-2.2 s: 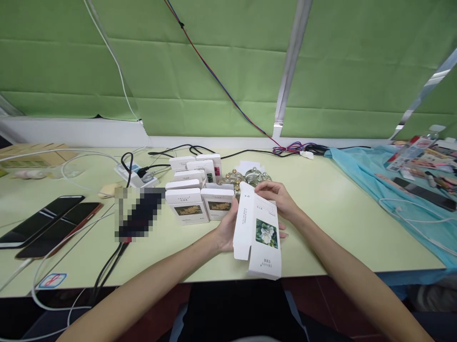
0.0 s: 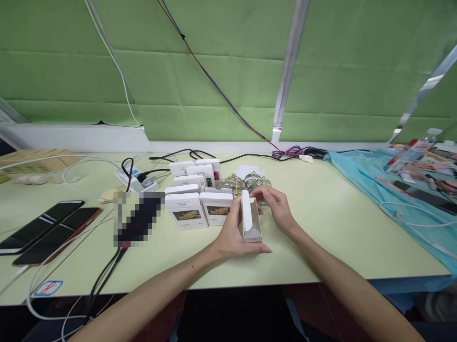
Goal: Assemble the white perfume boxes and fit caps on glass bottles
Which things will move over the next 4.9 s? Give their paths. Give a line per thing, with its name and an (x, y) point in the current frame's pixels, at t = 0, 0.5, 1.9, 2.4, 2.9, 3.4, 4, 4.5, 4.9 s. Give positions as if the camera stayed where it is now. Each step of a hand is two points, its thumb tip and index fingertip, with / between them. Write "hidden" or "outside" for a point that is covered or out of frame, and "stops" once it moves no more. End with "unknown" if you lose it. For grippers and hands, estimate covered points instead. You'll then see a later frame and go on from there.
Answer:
white perfume box with white flower print: (251, 219) (251, 219) (252, 232) (251, 232) (254, 226) (258, 223) (256, 220) (257, 223) (257, 225)
left hand: (268, 249)/(255, 196) (267, 241)/(257, 194) (235, 207)/(269, 221) (232, 208)/(266, 207) (224, 208)/(260, 195) (239, 207)/(258, 209) (252, 216)/(230, 191) (250, 213)/(232, 192) (246, 215)/(236, 194)
right hand: (263, 191)/(252, 198) (261, 193)/(251, 200) (261, 196)/(259, 196) (261, 196)/(258, 197) (262, 200)/(254, 191) (267, 197)/(259, 193) (268, 196)/(261, 195) (276, 195)/(259, 194) (272, 196)/(257, 195)

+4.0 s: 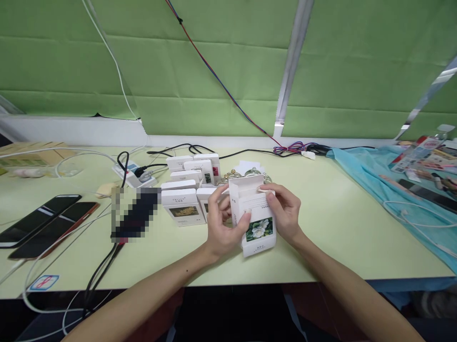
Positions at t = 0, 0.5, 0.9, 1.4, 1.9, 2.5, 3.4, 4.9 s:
white perfume box with white flower print: (255, 219) (256, 221) (256, 223) (256, 224) (257, 225) (257, 227) stops
left hand: (251, 214)/(228, 187) (249, 211)/(231, 189) (245, 213)/(235, 191) (244, 213)/(240, 195) (244, 213)/(242, 199) (243, 214)/(242, 200) (244, 213)/(233, 195) (244, 212)/(248, 198)

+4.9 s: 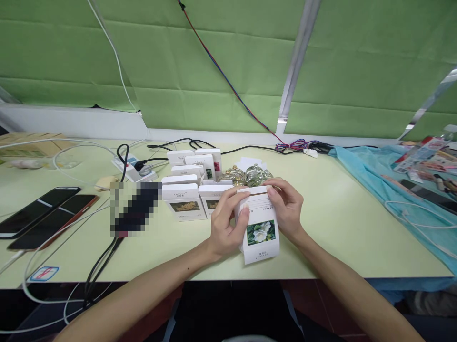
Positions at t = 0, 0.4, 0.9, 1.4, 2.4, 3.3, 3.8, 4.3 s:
left hand: (245, 209)/(250, 194) (245, 209)/(250, 197) (245, 211)/(250, 198) (246, 210)/(243, 188) (247, 210)/(247, 192) (243, 206)/(242, 189) stops
right hand: (269, 189)/(264, 187) (270, 189)/(265, 190) (268, 190)/(265, 194) (270, 189)/(264, 195) (271, 188)/(264, 194) (262, 198)/(260, 188) stops

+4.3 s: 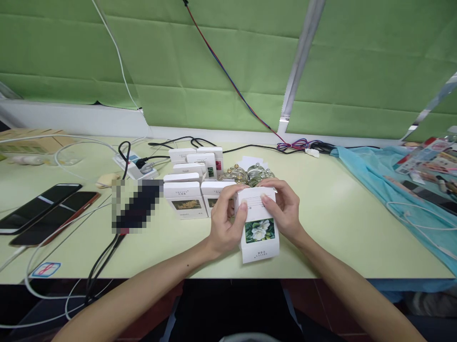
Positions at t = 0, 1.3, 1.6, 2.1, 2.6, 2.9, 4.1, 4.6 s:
white perfume box with white flower print: (258, 225) (260, 226) (260, 226) (262, 225) (276, 222) (278, 219) (262, 200) (265, 203)
left hand: (245, 205)/(246, 188) (245, 206)/(247, 194) (245, 206)/(247, 194) (237, 204)/(245, 183) (261, 224)/(265, 200) (264, 226)/(263, 199) (261, 211)/(249, 186) (255, 209)/(263, 191)
right hand: (264, 197)/(263, 189) (264, 197)/(264, 193) (264, 197)/(263, 194) (267, 190)/(266, 185) (271, 184)/(272, 182) (278, 177)/(273, 185) (282, 181)/(270, 188) (280, 181)/(267, 187)

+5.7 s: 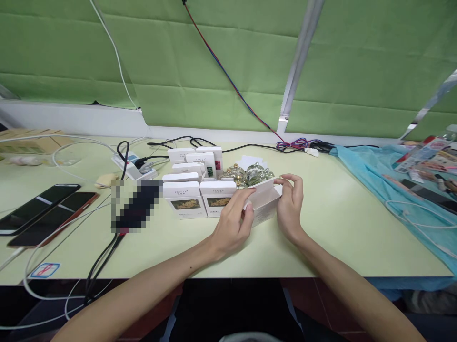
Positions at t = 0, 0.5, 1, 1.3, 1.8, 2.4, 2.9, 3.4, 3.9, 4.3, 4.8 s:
left hand: (250, 204)/(256, 191) (251, 206)/(256, 189) (252, 205)/(256, 192) (252, 205)/(257, 192) (261, 212)/(255, 189) (257, 212)/(258, 194) (251, 215)/(261, 214) (261, 238)/(269, 240) (259, 242)/(260, 250) (260, 245)/(258, 252) (260, 249)/(258, 253)
right hand: (286, 183)/(283, 179) (280, 192)/(276, 185) (280, 193)/(273, 188) (280, 193)/(273, 188) (279, 190)/(273, 188) (279, 185)/(276, 184) (276, 185)/(274, 185) (276, 182)/(274, 183) (274, 151)/(272, 152) (261, 164)/(265, 166) (257, 167)/(265, 165)

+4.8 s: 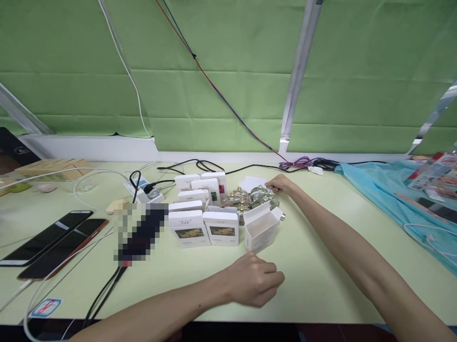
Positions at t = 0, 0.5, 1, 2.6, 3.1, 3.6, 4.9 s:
plain white cardboard insert: (253, 182) (256, 178) (263, 160) (269, 265) hidden hidden (275, 301)
left hand: (269, 281)/(268, 288) (269, 281)/(268, 287) (268, 281)/(267, 287) (277, 267)/(269, 250) unknown
right hand: (262, 187)/(270, 185) (265, 176)/(272, 177) (277, 162)/(277, 161) (286, 206)/(287, 214) (285, 211)/(286, 221) (277, 213)/(278, 223) (272, 226)/(266, 225)

